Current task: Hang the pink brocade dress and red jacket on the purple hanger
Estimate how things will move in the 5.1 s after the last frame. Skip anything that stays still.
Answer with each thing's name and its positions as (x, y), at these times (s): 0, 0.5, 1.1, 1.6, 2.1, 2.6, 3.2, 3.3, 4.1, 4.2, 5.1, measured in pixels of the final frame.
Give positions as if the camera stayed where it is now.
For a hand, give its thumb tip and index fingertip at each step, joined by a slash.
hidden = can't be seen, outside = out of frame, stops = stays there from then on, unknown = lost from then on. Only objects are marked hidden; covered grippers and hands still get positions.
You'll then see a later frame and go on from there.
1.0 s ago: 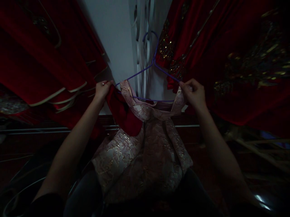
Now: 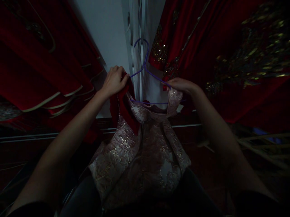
pink brocade dress: (143, 151) (139, 154) (137, 157) (137, 160) (142, 156) (141, 161) (142, 159) (142, 160) (138, 170) stops
red jacket: (124, 107) (120, 108) (118, 108) (128, 104) (135, 96) (136, 96) (138, 95) (139, 96) (142, 99) stops
purple hanger: (145, 78) (145, 80) (143, 80) (142, 81) (144, 76) (146, 78) (146, 79) (145, 78) (144, 70) stops
left hand: (129, 76)/(126, 77) (119, 79)/(121, 84) (116, 78)/(119, 84) (115, 83)/(116, 85) (121, 91)/(119, 91) (119, 94)/(118, 93) (123, 98)/(121, 96) (124, 98)/(123, 94) (141, 106)/(139, 101) (141, 107)/(138, 103) (146, 110)/(144, 109)
right hand: (161, 83)/(168, 90) (148, 98)/(145, 100) (144, 101)/(144, 108) (151, 103)/(151, 101) (173, 81)/(171, 78) (190, 95)/(183, 88) (178, 100)/(172, 94) (176, 99)/(172, 93) (145, 109)/(147, 101) (145, 107)/(146, 102) (147, 108)/(146, 105)

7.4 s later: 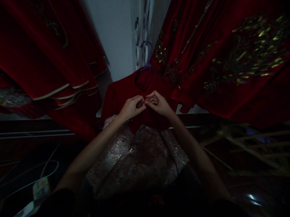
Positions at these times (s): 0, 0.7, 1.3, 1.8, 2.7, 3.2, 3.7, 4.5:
left hand: (145, 105)/(143, 106) (145, 101)/(146, 102) (129, 108)/(130, 109) (130, 109)/(130, 108) (131, 110)/(131, 106) stops
right hand: (146, 104)/(149, 99) (152, 120)/(152, 113) (157, 121)/(157, 110) (141, 116)/(145, 110) (135, 111)/(136, 110) stops

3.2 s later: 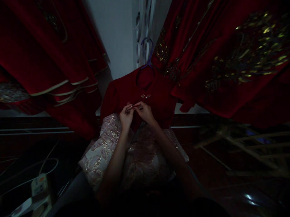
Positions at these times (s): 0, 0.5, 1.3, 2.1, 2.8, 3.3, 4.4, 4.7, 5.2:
left hand: (133, 108)/(132, 105) (132, 109)/(132, 107) (133, 109)/(131, 106) (132, 109)/(131, 105) (131, 109)/(131, 107) (129, 109)/(128, 107) (134, 118)/(133, 117) (134, 117)/(133, 117) (136, 120)/(135, 118)
right hand: (136, 108)/(134, 107) (136, 107)/(134, 106) (136, 107)/(135, 106) (135, 108)/(134, 107) (134, 107)/(133, 107) (139, 108)/(136, 106) (139, 120)/(139, 119) stops

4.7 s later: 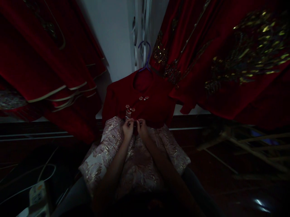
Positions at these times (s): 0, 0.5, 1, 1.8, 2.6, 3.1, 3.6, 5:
left hand: (133, 121)/(133, 120) (136, 123)/(135, 121) (137, 123)/(137, 121) (137, 124)/(135, 121) (137, 123)/(136, 121) (136, 123)/(135, 122) (131, 119)/(133, 118) (149, 101)/(148, 99)
right hand: (138, 121)/(138, 120) (139, 122)/(140, 121) (139, 123)/(140, 120) (143, 122)/(143, 120) (142, 124)/(141, 121) (139, 125)/(139, 122) (141, 124)/(142, 122) (144, 127)/(146, 125)

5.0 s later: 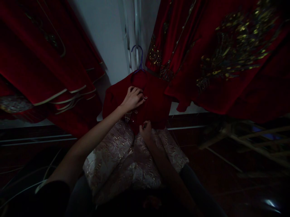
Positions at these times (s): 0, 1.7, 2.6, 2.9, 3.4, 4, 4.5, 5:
pink brocade dress: (137, 157) (137, 157) (140, 145) (141, 145) (141, 147) (142, 153) stops
red jacket: (140, 104) (124, 92) (107, 122) stops
purple hanger: (140, 69) (140, 69) (136, 78) (140, 78) (141, 77) (141, 77) (138, 80) (133, 80)
left hand: (144, 100)/(144, 98) (115, 89)/(113, 92) (108, 90)/(113, 91) (120, 89)/(121, 89) (112, 99)/(109, 100) (132, 111)/(125, 113) (151, 110)/(150, 109) (142, 113)/(141, 113)
right hand: (142, 126)/(144, 124) (164, 87)/(163, 88) (162, 92)/(162, 95) (168, 84)/(168, 85) (182, 99)/(181, 100) (179, 100)/(177, 102) (185, 99)/(183, 99) (184, 98)/(182, 99)

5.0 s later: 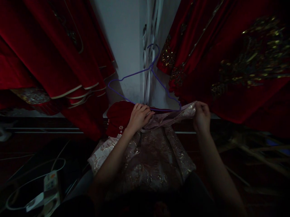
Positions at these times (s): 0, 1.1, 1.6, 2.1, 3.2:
purple hanger: (149, 81) (155, 78) stops
left hand: (153, 114)/(152, 115) (126, 92)/(125, 94) (114, 94)/(114, 100) (118, 88)/(119, 92) (129, 79)/(128, 85)
right hand: (199, 103)/(196, 104) (183, 82)/(183, 87) (182, 82)/(183, 87) (181, 83)/(183, 88) (176, 86)/(176, 91)

